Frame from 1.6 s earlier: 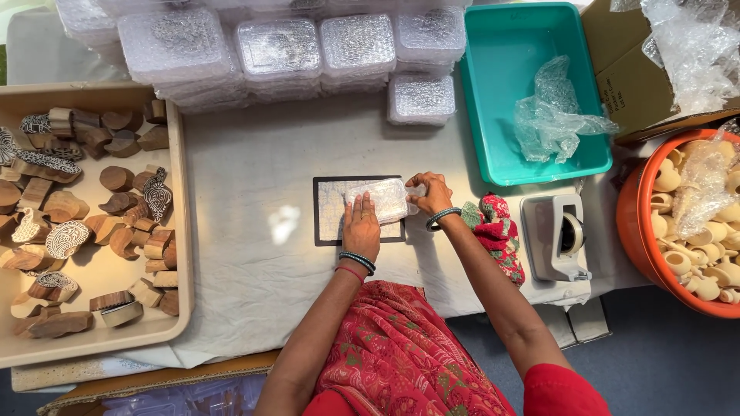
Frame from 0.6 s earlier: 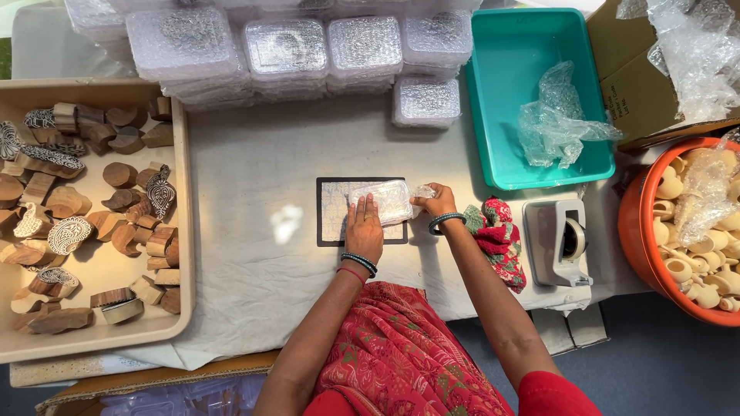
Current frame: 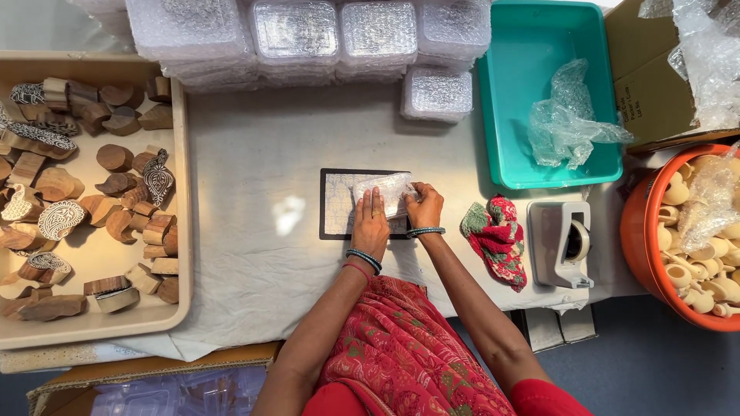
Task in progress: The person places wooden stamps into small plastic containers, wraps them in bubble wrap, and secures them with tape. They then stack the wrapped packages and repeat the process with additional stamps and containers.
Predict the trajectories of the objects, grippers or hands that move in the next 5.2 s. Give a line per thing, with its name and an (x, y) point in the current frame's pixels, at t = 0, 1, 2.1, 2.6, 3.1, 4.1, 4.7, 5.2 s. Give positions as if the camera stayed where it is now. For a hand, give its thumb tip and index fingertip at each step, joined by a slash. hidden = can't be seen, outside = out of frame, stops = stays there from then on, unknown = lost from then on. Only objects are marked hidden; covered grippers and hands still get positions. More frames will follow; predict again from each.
left hand: (377, 220)/(380, 195) (391, 227)/(386, 194) (402, 239)/(397, 199) (397, 241)/(391, 199) (395, 241)/(389, 199) (375, 217)/(365, 187) (396, 235)/(379, 201) (397, 239)/(388, 200)
right hand: (405, 194)/(412, 185) (373, 215)/(386, 181) (398, 204)/(396, 186) (395, 208)/(391, 186) (399, 205)/(397, 184) (401, 205)/(392, 189) (400, 213)/(387, 194) (396, 204)/(393, 181)

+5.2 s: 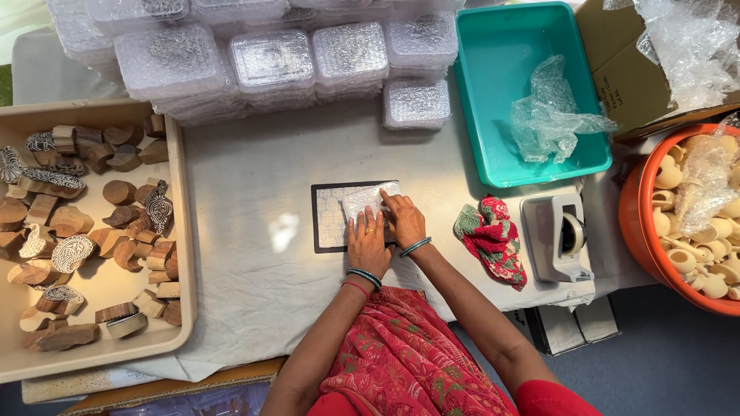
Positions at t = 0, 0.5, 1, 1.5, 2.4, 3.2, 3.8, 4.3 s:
bubble-wrapped plastic container: (370, 201) (372, 201) (372, 203) (388, 199) (388, 200) (389, 202) (375, 204) (369, 206)
strip of clear tape: hidden hidden hidden (593, 272) (601, 279) (575, 303) (425, 219) (376, 193)
left hand: (391, 248)/(378, 210) (385, 252)/(375, 214) (378, 236)/(375, 209) (396, 240)/(391, 207) (398, 239)/(392, 205) (398, 241)/(393, 208) (379, 235)/(378, 208) (381, 245)/(380, 244)
right hand: (386, 213)/(381, 191) (383, 219)/(377, 201) (454, 208)/(450, 202) (601, 264)/(597, 264) (611, 275)/(605, 280) (576, 298)/(582, 306) (426, 219)/(433, 220) (374, 204)/(383, 199)

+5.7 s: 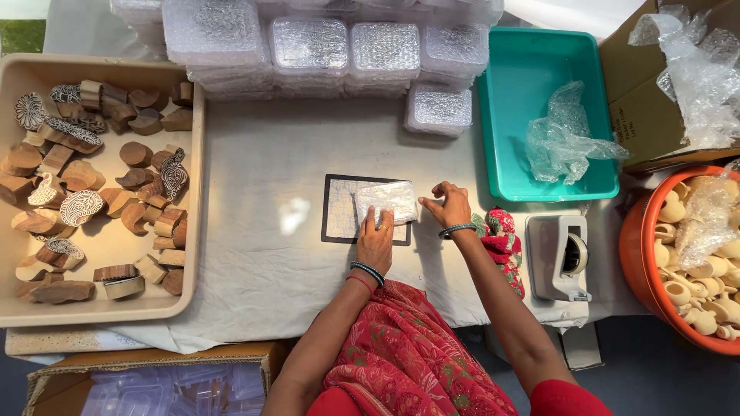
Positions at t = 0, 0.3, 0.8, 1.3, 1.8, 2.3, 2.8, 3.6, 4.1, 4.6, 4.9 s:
bubble-wrapped plastic container: (386, 202) (388, 201) (398, 202) (399, 201) (392, 201) (388, 205) (387, 205) (381, 206) (388, 207) (387, 203) (382, 222)
strip of clear tape: hidden hidden (577, 287) (586, 291) (574, 315) (582, 327) (411, 219) (388, 202) hidden hidden hidden
left hand: (384, 238)/(389, 210) (392, 247)/(391, 213) (406, 242)/(394, 206) (386, 234)/(382, 214) (380, 240)/(379, 213) (378, 245)/(376, 216) (375, 245)/(377, 216) (380, 241)/(380, 216) (381, 245)/(382, 215) (349, 200)/(351, 202) (359, 229)/(350, 212)
right hand: (419, 202)/(437, 195) (536, 245)/(538, 246) (586, 282)/(589, 285) (591, 285)/(593, 289) (580, 300)/(577, 304) (584, 328)/(591, 328) (413, 217)/(416, 217) (386, 210)/(397, 198) (396, 214)/(420, 191) (408, 209)/(417, 182) (417, 239)/(408, 218)

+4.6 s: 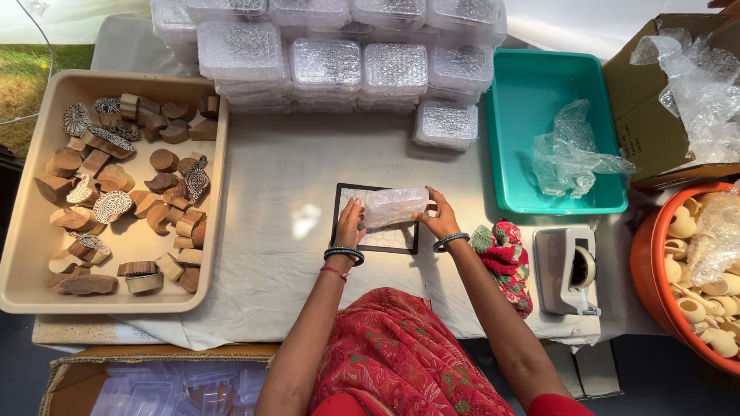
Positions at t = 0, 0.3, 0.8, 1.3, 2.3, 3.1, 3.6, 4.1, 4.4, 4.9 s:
bubble-wrapped plastic container: (394, 207) (388, 226) (386, 224) (381, 225) (365, 219) (385, 106) (330, 52) (328, 53) (322, 49) (321, 41)
left hand: (357, 202)/(359, 205) (366, 232)/(358, 216) (379, 243)/(355, 198) (378, 247)/(350, 209) (337, 212)/(338, 208) (315, 236)/(326, 238) stops
right hand: (414, 213)/(424, 189) (422, 243)/(413, 222) (401, 240)/(412, 206) (399, 243)/(409, 206) (386, 230)/(398, 213) (411, 111)/(419, 112) (351, 54)/(363, 58) (348, 51)/(362, 57) (329, 87)/(332, 48) (313, 65)/(316, 44)

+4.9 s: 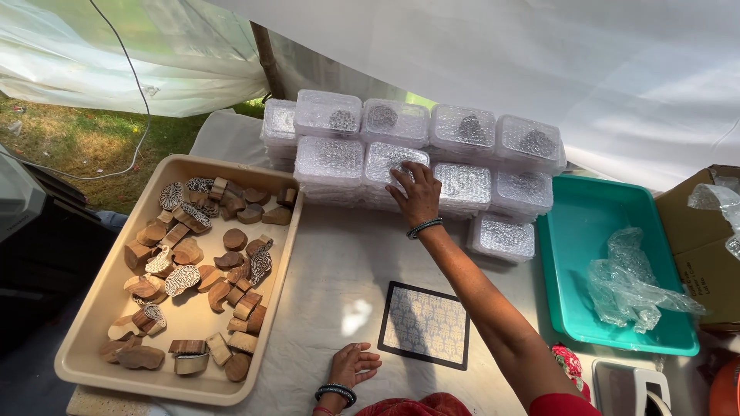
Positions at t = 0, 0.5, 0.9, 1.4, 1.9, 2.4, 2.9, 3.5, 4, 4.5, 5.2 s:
clear hinged plastic container: hidden hidden hidden outside outside outside outside (395, 337) (454, 354) (448, 376) (445, 343)
red and green patterned cloth: (568, 365) (568, 365) (568, 365) (568, 365) (568, 365) (568, 365) (568, 365) (568, 365) (534, 375) (485, 324) (471, 359)
left hand: (358, 344)/(368, 346) (365, 347)/(375, 349) (352, 352)/(359, 353) outside outside outside outside (370, 327)/(369, 318) (421, 326)/(431, 316) (423, 337)/(437, 321) (414, 319)/(427, 301)
right hand: (387, 188)/(393, 170) (424, 308)/(425, 290) (474, 404)/(474, 387) (451, 368)/(452, 339) (432, 355)/(433, 324) (436, 342)/(440, 314) (436, 347)/(440, 320) (499, 384)/(509, 363) (550, 380)/(551, 352) (472, 342)/(472, 320) (472, 368)/(466, 357)

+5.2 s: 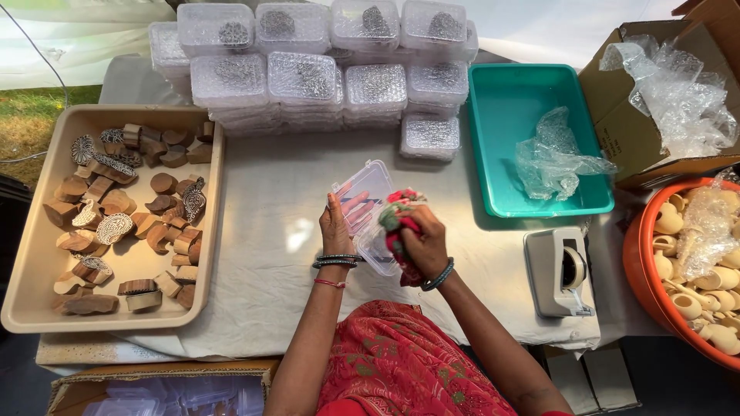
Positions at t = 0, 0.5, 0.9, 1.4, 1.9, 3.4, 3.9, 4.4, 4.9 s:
clear hinged plastic container: (370, 216) (377, 212) (373, 203) (378, 195) (361, 191) (407, 198) (359, 180) (364, 194) (373, 189)
red and green patterned cloth: (402, 229) (418, 240) (397, 210) (384, 209) (386, 276) (412, 246) (432, 224) (406, 226) (391, 210)
left hand: (329, 194)/(350, 184) (358, 209)/(371, 203) (353, 209)/(370, 211) (354, 195)/(362, 205) (327, 195)/(345, 195) (378, 196)/(380, 176) (337, 192)/(351, 186) (347, 211)/(357, 208) (363, 210)/(373, 204)
right hand: (400, 234)/(395, 227) (412, 226)/(416, 213) (385, 229)/(390, 215) (389, 226)/(387, 215) (387, 265)/(373, 257) (409, 208)/(391, 207) (440, 217)/(439, 214) (400, 250)/(399, 239) (384, 250)/(378, 232)

